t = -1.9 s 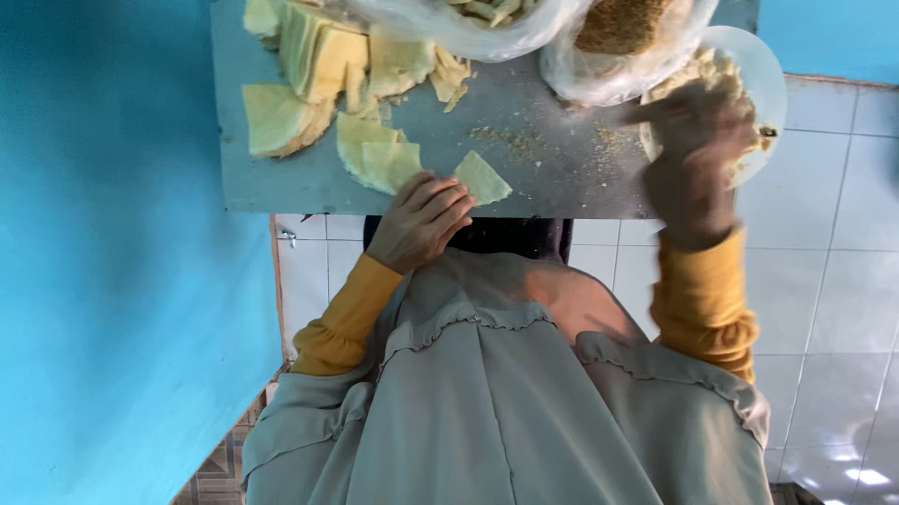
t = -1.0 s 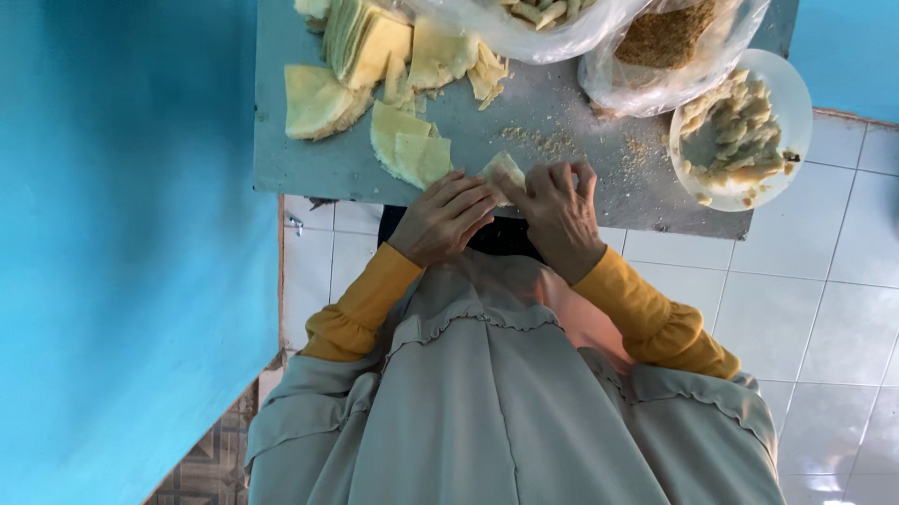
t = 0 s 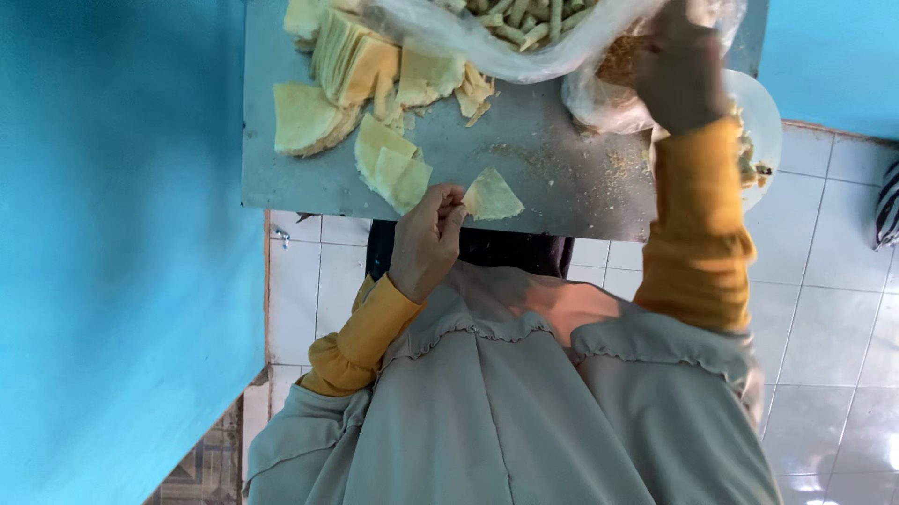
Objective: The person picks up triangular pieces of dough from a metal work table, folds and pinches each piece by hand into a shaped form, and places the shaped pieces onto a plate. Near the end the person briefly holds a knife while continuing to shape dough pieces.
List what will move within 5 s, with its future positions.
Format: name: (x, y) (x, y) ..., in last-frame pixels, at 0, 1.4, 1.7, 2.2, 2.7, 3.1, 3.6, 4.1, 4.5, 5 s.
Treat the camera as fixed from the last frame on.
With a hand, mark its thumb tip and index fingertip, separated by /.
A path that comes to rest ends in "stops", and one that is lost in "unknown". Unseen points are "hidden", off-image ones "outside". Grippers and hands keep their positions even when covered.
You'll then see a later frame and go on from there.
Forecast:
triangular dough wrapper: (492, 196) (493, 207) (500, 206) (500, 202) (499, 199) (492, 191) (502, 165) hidden hidden hidden
triangular dough wrapper: (402, 178) (402, 178) (402, 178) (402, 178) (402, 178) (402, 178) (429, 178) (420, 190) (514, 191) (531, 202)
left hand: (463, 208)/(459, 188) (473, 239)/(489, 217) (480, 223)/(490, 209) (488, 222)/(492, 207) (488, 215)/(486, 209) (479, 219)/(477, 189) (417, 165)/(416, 141) (409, 175)/(403, 167) (492, 212)/(484, 186) (508, 237)/(506, 221)
right hand: (650, 46)/(653, 12) (509, 225)/(508, 187) (505, 218)/(506, 169) (509, 219)/(512, 184) (513, 219)/(509, 178) (507, 211)/(505, 178) (520, 179)/(514, 137) (498, 154)/(509, 99) (552, 192)/(557, 168) (728, 184)/(705, 157)

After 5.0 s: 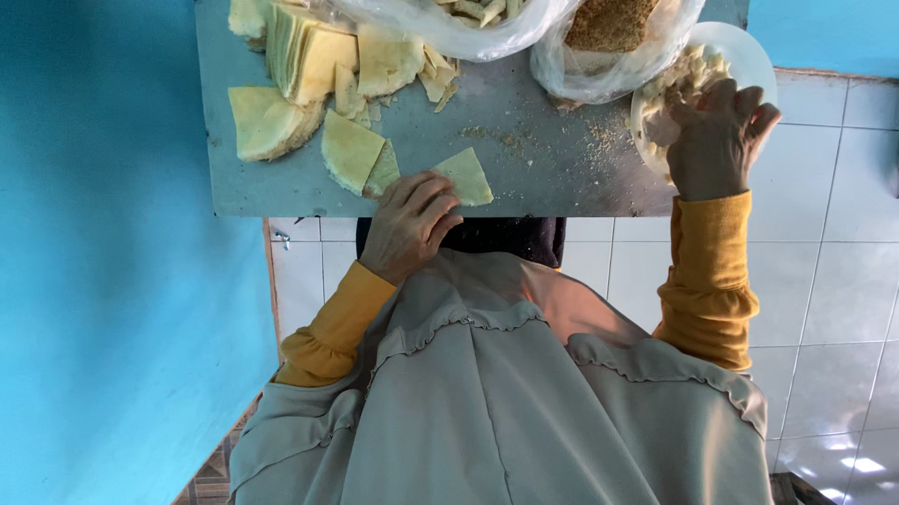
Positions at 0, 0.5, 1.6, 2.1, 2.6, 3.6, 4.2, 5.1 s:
left hand: (460, 218)/(455, 201) (479, 232)/(483, 208) (447, 198)/(433, 187) (456, 197)/(444, 185) (455, 200)/(445, 185) (434, 207)/(437, 187) (449, 215)/(454, 196) (454, 210)/(457, 187)
right hand: (700, 139)/(674, 111) (522, 176)/(494, 147) (482, 188)/(461, 161) (557, 168)/(535, 145) (575, 9)/outside (493, 186)/(488, 170) (487, 194)/(475, 172) (474, 192)/(463, 167)

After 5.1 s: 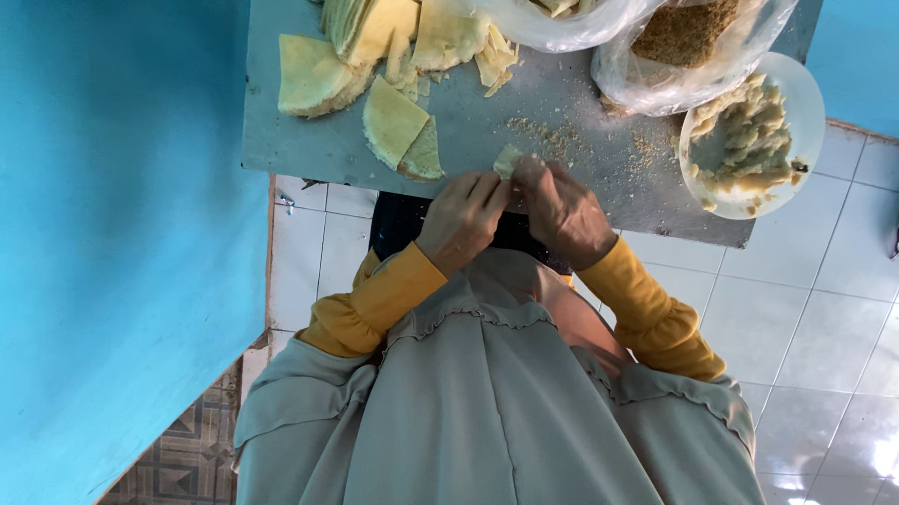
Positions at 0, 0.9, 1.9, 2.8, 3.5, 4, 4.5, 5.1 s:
triangular dough wrapper: (508, 170) (509, 165) (501, 144) hidden hidden hidden hidden hidden
triangular dough wrapper: (393, 121) (393, 121) (398, 120) (481, 171) (512, 186) (509, 181) stops
left hand: (498, 201)/(506, 179) (495, 189)/(498, 175) (401, 163)/(387, 121) (429, 171)/(425, 140) (499, 223)/(498, 207) (494, 217)/(491, 204) stops
right hand: (523, 187)/(520, 160) (525, 182)/(525, 149) (524, 139)/(508, 99) (516, 183)/(502, 142) (742, 178)/(720, 150) (588, 172)/(561, 155) (529, 193)/(504, 169) (515, 192)/(501, 148)

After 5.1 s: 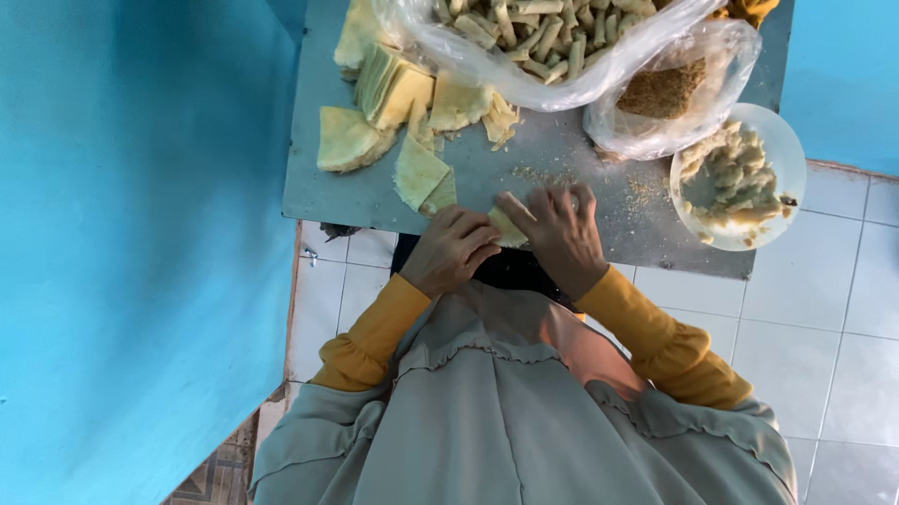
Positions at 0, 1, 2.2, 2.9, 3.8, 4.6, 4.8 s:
left hand: (498, 252)/(495, 238) (499, 247)/(496, 232) (492, 243)/(481, 222) (483, 233)/(471, 222) (498, 247)/(505, 226) (495, 228)/(501, 217) (494, 237)/(501, 219)
right hand: (516, 232)/(501, 194) (662, 138)/(659, 119) (652, 124)/(680, 82) (533, 224)/(537, 191) (520, 225)/(545, 190) (521, 225)/(523, 187) (520, 225)/(518, 188)

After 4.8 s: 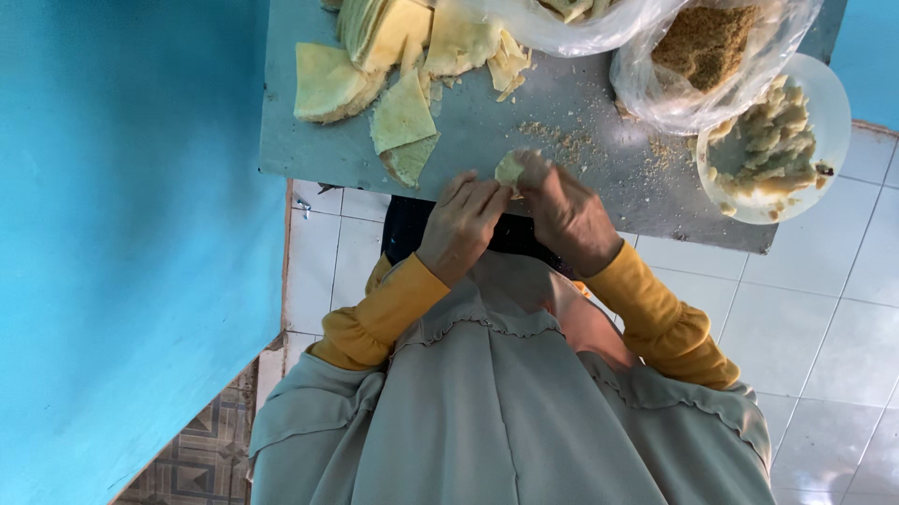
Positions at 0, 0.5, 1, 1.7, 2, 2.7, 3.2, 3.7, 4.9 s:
triangular dough wrapper: (510, 177) (512, 177) (510, 170) (512, 171) (514, 164) (519, 149) hidden hidden hidden
triangular dough wrapper: (402, 116) (402, 116) (402, 116) (402, 116) (402, 116) (413, 111) (414, 110) (420, 108) (410, 113)
left hand: (498, 205)/(507, 186) (506, 182)/(503, 175) (496, 187)/(500, 174) (495, 188)/(498, 174) (500, 202)/(503, 164) (413, 128)/(409, 119) (413, 128)/(407, 125) (421, 135)/(410, 129) (397, 119)/(392, 112)
right hand: (527, 194)/(527, 151) (525, 187)/(522, 127) (528, 188)/(524, 132) (531, 185)/(520, 138) (529, 197)/(524, 155) (524, 163)/(531, 96) (586, 75)/(600, 6) (510, 150)/(512, 91) (486, 163)/(489, 103)

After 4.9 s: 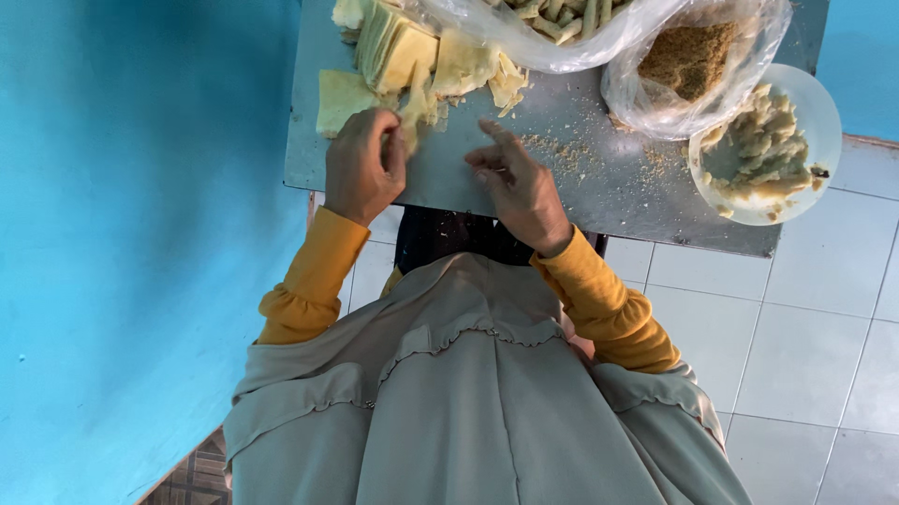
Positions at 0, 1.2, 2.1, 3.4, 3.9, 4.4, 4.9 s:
triangular dough wrapper: (409, 123) (539, 179) (534, 183) (531, 183) (531, 183) (517, 182) (529, 181)
left hand: (400, 135)/(394, 128) (506, 210)/(511, 188) (500, 227)/(516, 200) (501, 204)/(498, 182) (504, 199)/(493, 179) (507, 204)/(495, 181) (507, 205)/(499, 184)
right hand: (484, 175)/(485, 118) (665, 194)/(663, 161) (754, 184)/(727, 173) (671, 127)/(640, 130) (695, 71)/(691, 47) (530, 183)/(533, 167) (561, 181)/(560, 155)

